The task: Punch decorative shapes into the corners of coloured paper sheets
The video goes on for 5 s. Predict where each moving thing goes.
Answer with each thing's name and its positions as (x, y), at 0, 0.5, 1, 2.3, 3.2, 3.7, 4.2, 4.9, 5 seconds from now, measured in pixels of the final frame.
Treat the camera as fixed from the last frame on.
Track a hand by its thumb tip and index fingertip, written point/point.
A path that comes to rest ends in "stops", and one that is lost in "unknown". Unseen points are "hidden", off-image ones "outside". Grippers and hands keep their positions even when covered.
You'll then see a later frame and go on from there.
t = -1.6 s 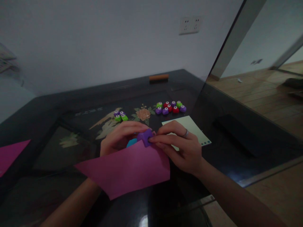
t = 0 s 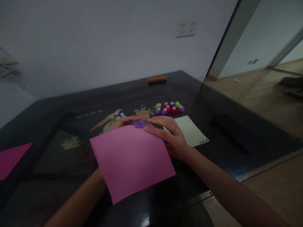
light pink paper sheet: (133, 160) (156, 116) (152, 106) (209, 75) (206, 84) (206, 84) (187, 94) (171, 113) (173, 116)
purple craft punch: (139, 124) (148, 134) (149, 136) (157, 129) (174, 110) (175, 110) (176, 112) stops
left hand: (133, 126)/(136, 120) (152, 139)/(152, 134) (154, 142)/(152, 132) (159, 129)/(158, 125) (171, 114)/(172, 109) (169, 114)/(172, 107) (153, 109)/(153, 104) (153, 113)/(152, 111) (155, 115)/(154, 113)
right hand: (153, 138)/(146, 129) (158, 123)/(157, 127) (159, 120)/(156, 120) (199, 98)/(196, 101) (203, 101)/(200, 102) (204, 100)/(200, 102) (192, 108)/(189, 107) (186, 115)/(183, 113) (188, 113)/(186, 111)

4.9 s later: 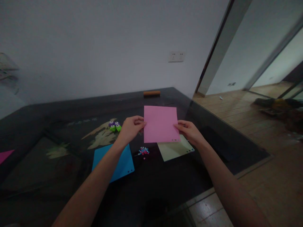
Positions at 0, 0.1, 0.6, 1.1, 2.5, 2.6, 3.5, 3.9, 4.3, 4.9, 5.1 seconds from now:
light pink paper sheet: (161, 124) (162, 126) (170, 129) (173, 140) (173, 142) stops
left hand: (146, 124)/(145, 122) (148, 125)/(147, 123) (155, 129)/(151, 122) (159, 141)/(161, 141) (171, 160)/(172, 148) (171, 159)/(173, 148) (171, 160)/(172, 147) (171, 152)/(172, 142) (139, 139)/(143, 136) (96, 151)/(100, 147) (98, 153)/(102, 148)
right hand: (174, 126)/(172, 125) (176, 125)/(174, 123) (181, 124)/(181, 120) (180, 130)/(179, 126) (182, 129)/(180, 126) (182, 129)/(179, 126) (182, 129)/(179, 126) (181, 122)/(180, 126) (179, 125)/(183, 127) (170, 126)/(172, 126) (143, 136)/(143, 134)

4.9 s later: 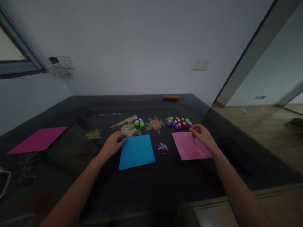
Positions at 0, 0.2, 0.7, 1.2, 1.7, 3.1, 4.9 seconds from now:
blue paper sheet: (137, 151) (137, 151) (137, 151) (136, 150) (137, 151) (133, 136) (113, 121)
left hand: (125, 138)/(127, 136) (126, 140)/(128, 137) (131, 147)/(130, 136) (131, 148)/(130, 136) (126, 139)/(128, 135) (127, 136)/(126, 136) (120, 131)/(119, 133)
right hand: (190, 129)/(192, 130) (165, 133)/(165, 131) (143, 147)/(143, 133) (143, 147)/(143, 134) (143, 147)/(142, 134) (144, 135)/(152, 138) (143, 118)/(143, 118)

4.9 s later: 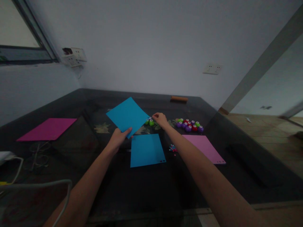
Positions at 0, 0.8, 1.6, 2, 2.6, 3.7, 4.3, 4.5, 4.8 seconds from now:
blue paper sheet: (128, 117) (130, 116) (149, 129) (152, 129) (153, 132) (153, 134) (154, 136) (154, 138) (154, 142)
purple craft punch: (150, 119) (152, 119) (180, 136) (183, 139) (185, 138) (187, 137) stops
left hand: (133, 128)/(131, 130) (134, 128)/(132, 129) (152, 142)/(149, 140) (158, 143)/(153, 143) (165, 147)/(163, 153) (166, 149)/(165, 153) (167, 152)/(166, 157) (167, 153)/(166, 156) (167, 157)/(167, 158)
right hand: (153, 117)/(153, 117) (151, 117)/(152, 119) (178, 139)/(178, 133) (180, 143)/(180, 138) (184, 140)/(181, 136) (184, 142)/(180, 136) (184, 142)/(181, 137) stops

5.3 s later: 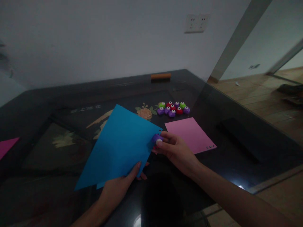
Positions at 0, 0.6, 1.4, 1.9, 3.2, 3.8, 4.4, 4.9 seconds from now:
blue paper sheet: (120, 145) (119, 145) (122, 151) (120, 151) (119, 154) stops
left hand: (141, 163)/(144, 171) (140, 166)/(142, 172) (134, 177)/(140, 170) (131, 179)/(139, 171) (134, 178)/(140, 174) (133, 181)/(137, 173) (134, 178)/(138, 172) (132, 179)/(136, 174)

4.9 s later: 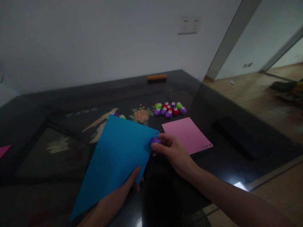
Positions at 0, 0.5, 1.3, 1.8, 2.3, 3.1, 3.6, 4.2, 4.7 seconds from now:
blue paper sheet: (116, 158) hidden hidden (116, 158) (119, 155) (124, 150) (121, 150) (117, 146) (116, 144)
purple craft punch: (154, 142) (155, 142) (155, 142) (155, 142) (156, 141) (155, 139) (154, 139) (156, 135) (158, 135)
right hand: (151, 146)/(153, 143) (151, 145)/(153, 143) (150, 146)/(153, 143) (151, 145)/(152, 143) (152, 142)/(154, 142) (152, 143)/(153, 138) (151, 144)/(150, 136) (158, 132)/(152, 134) (160, 128)/(152, 133)

